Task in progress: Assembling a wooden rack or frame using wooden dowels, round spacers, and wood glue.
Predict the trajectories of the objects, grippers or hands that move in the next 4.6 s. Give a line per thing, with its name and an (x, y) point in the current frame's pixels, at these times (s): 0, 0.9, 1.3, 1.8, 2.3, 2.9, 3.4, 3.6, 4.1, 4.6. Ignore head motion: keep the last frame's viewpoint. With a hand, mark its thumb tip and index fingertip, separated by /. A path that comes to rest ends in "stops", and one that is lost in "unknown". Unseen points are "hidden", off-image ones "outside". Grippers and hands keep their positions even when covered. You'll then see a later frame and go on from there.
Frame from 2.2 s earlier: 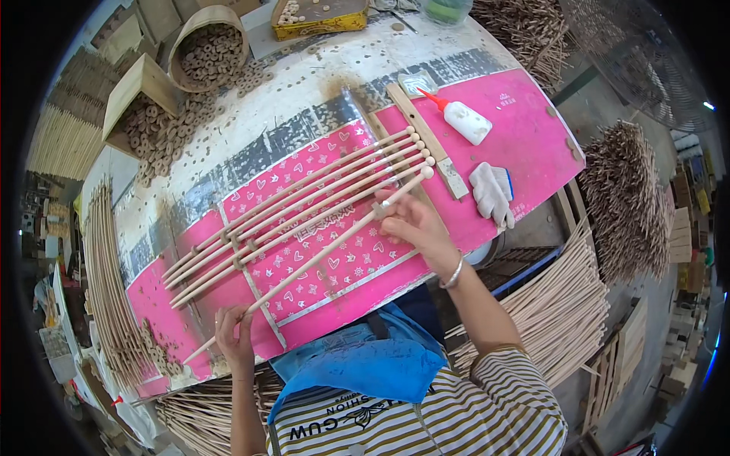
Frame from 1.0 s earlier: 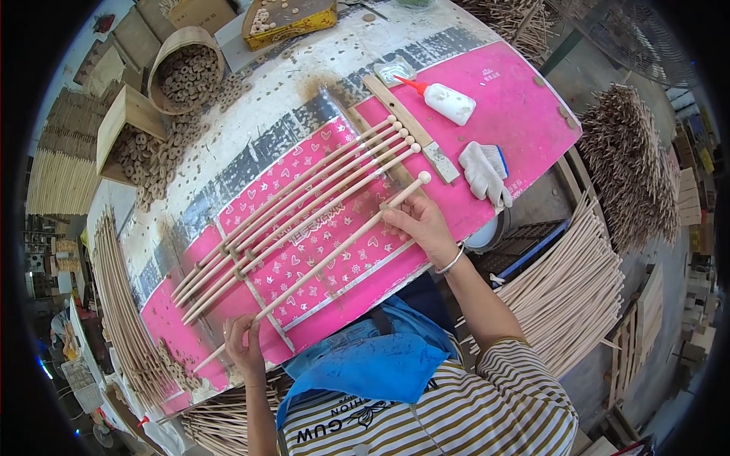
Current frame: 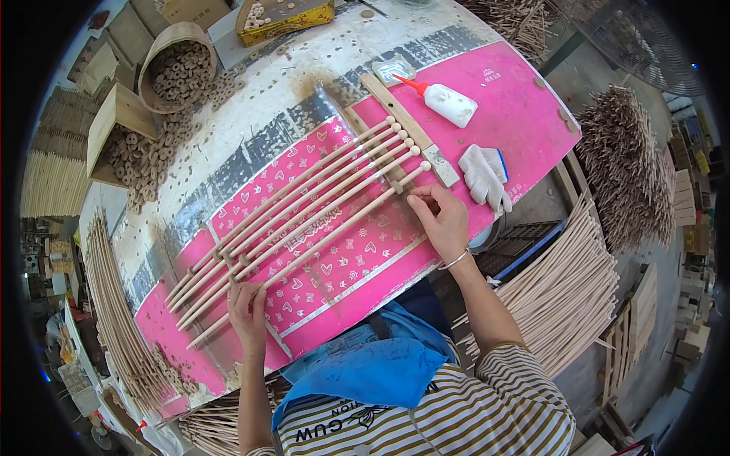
ball-tipped wooden dowel with spacer: (287, 238) (287, 238) (287, 238) (309, 266) (305, 288) (306, 289) (308, 286) (313, 285) (320, 264) (321, 262)
left hand: (262, 292)/(260, 288) (258, 287)/(255, 276) (252, 271)/(249, 262) (257, 313)/(250, 296) (298, 309)/(286, 275) (288, 308)/(270, 273) (293, 307)/(294, 290) (300, 302)/(302, 286) (318, 276)/(323, 258) (318, 270)/(325, 251)
right hand: (411, 198)/(416, 195) (402, 194)/(399, 175) (410, 211)/(410, 196) (348, 228)/(340, 234) (311, 270)/(308, 277) (349, 254)/(339, 239) (379, 239)/(369, 223) (387, 237)/(381, 227) (413, 215)/(424, 209) (411, 208)/(414, 194)

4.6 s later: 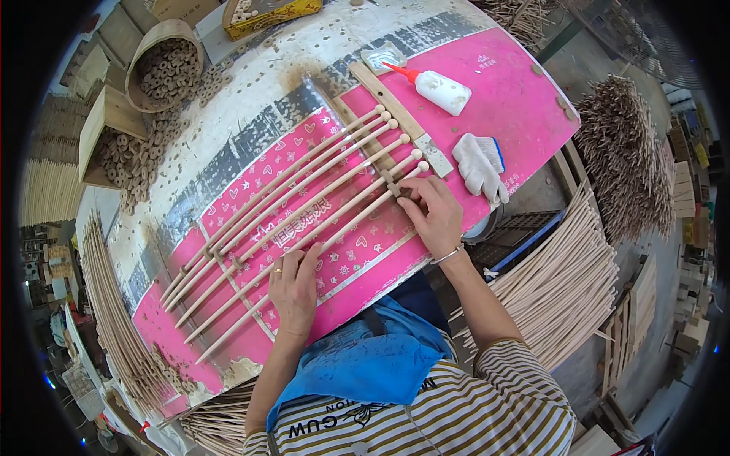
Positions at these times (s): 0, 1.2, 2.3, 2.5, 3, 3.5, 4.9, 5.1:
ball-tipped wooden dowel with spacer: (279, 227) (272, 228) (304, 286) (300, 288) (292, 289) (292, 289) (293, 230) (291, 230)
left hand: (310, 266)/(315, 246) (259, 243)/(258, 230) (288, 306)/(264, 269) (285, 312)/(262, 278) (275, 317)/(272, 301) (276, 313)/(274, 299) (295, 230)/(295, 218) (296, 230)/(295, 213)
right hand: (404, 200)/(406, 185) (385, 212)/(386, 203) (294, 303)/(285, 288) (309, 290)/(298, 274) (345, 248)/(334, 222) (352, 243)/(344, 221) (402, 207)/(397, 210) (400, 207)/(397, 209)

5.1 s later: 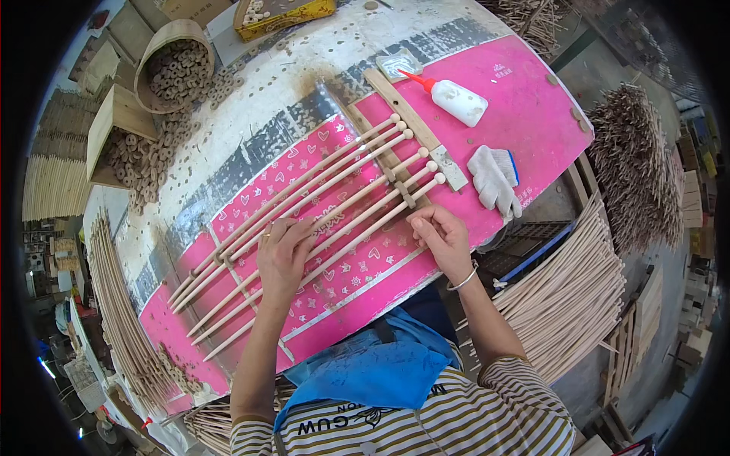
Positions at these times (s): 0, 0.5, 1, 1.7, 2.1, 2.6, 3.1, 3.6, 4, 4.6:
ball-tipped wooden dowel with spacer: (303, 237) (288, 238) stops
ball-tipped wooden dowel with spacer: (282, 217) (276, 217) (307, 266) (298, 299) (299, 304) (301, 301) (302, 297) (295, 236) (298, 230) (298, 228)
left hand: (309, 238)/(308, 221) (279, 226)/(283, 206) (275, 303)/(268, 275) (306, 309)/(290, 279) (295, 318)/(287, 291) (299, 314)/(299, 297) (305, 306)/(304, 289) (314, 239)/(316, 224) (324, 228)/(325, 214) (324, 230)/(326, 212)
right hand: (415, 219)/(411, 221) (412, 220)/(407, 221) (358, 226)/(348, 237) (314, 284)/(306, 283) (345, 268)/(337, 251) (362, 260)/(354, 240) (372, 252)/(371, 242) (411, 221)/(409, 219) (408, 224)/(406, 220) (413, 204)/(412, 195)

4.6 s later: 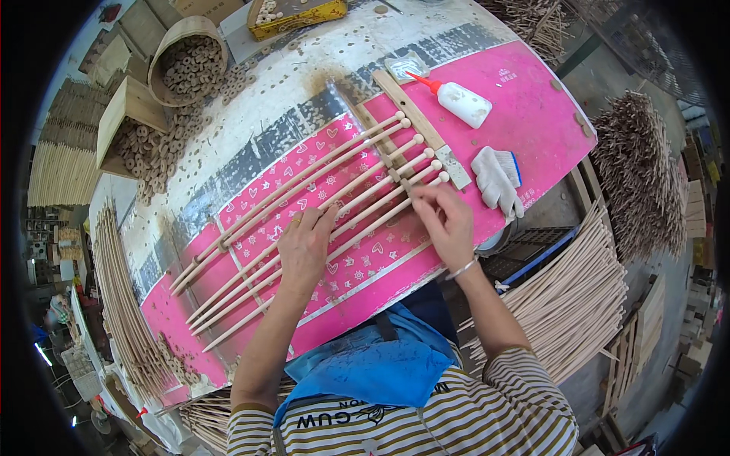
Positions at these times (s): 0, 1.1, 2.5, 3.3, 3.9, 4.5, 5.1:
ball-tipped wooden dowel with spacer: (281, 203) (281, 203) (281, 203) (281, 203) (293, 226) (323, 242) (312, 271)
left hand: (329, 225)/(332, 207) (321, 224)/(326, 204) (321, 212)/(321, 195) (325, 220)/(328, 204) (282, 241)/(290, 223) (258, 308)/(249, 286) (301, 290)/(286, 252)
right hand: (416, 201)/(416, 192) (414, 168)/(410, 160) (397, 159)/(394, 151) (402, 172)/(400, 166) (352, 209)/(342, 203) (392, 189)/(377, 204) (318, 276)/(308, 257)

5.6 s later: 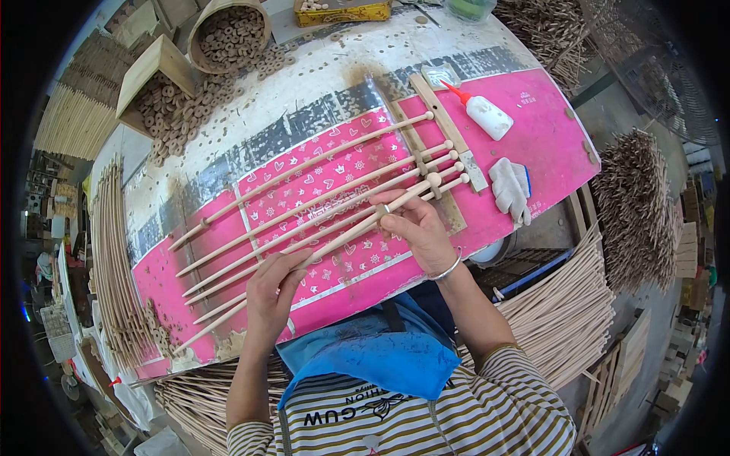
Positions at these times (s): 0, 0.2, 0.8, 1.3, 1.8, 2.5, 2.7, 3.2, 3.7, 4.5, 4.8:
ball-tipped wooden dowel with spacer: (313, 259) (311, 260) (307, 257) (310, 252) (311, 251) (311, 252) (311, 252) (309, 252) (309, 246) (295, 207) (300, 193)
right hand: (383, 213)/(376, 200) (381, 224)/(376, 206) (388, 215)/(385, 201) (393, 212)/(388, 197) (396, 212)/(389, 205) (395, 207)/(392, 199) (396, 206)/(393, 199) (393, 209)/(390, 199) (392, 213)/(390, 192) (440, 215)/(440, 207) (444, 223)/(445, 213)

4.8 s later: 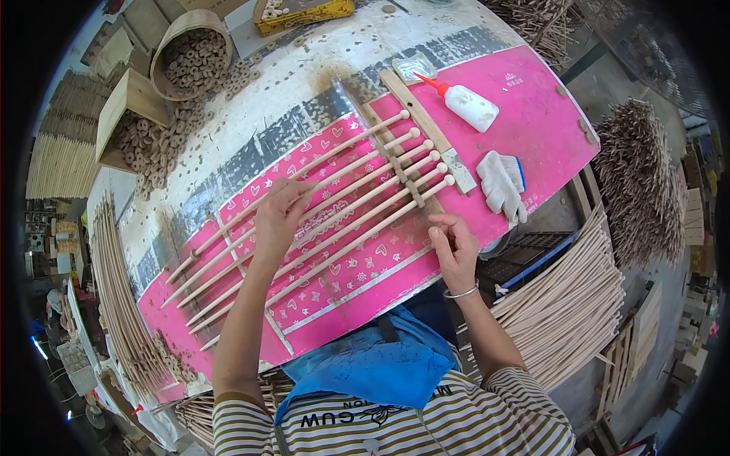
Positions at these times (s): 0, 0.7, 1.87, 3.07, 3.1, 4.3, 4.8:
ball-tipped wooden dowel with spacer: (276, 189) (277, 189) (287, 255) (287, 278) (287, 277) (287, 280) (289, 269)
left hand: (306, 199)/(310, 184) (304, 191)/(304, 172) (237, 315)/(223, 293) (273, 297)/(263, 267) (271, 298)/(263, 270) (273, 300)/(272, 283) (284, 288)/(285, 272)
right hand: (431, 229)/(432, 218) (427, 230)/(428, 219) (370, 183)/(355, 193) (330, 231)/(323, 221) (336, 225)/(329, 217) (367, 221)/(361, 215) (384, 226)/(374, 197)

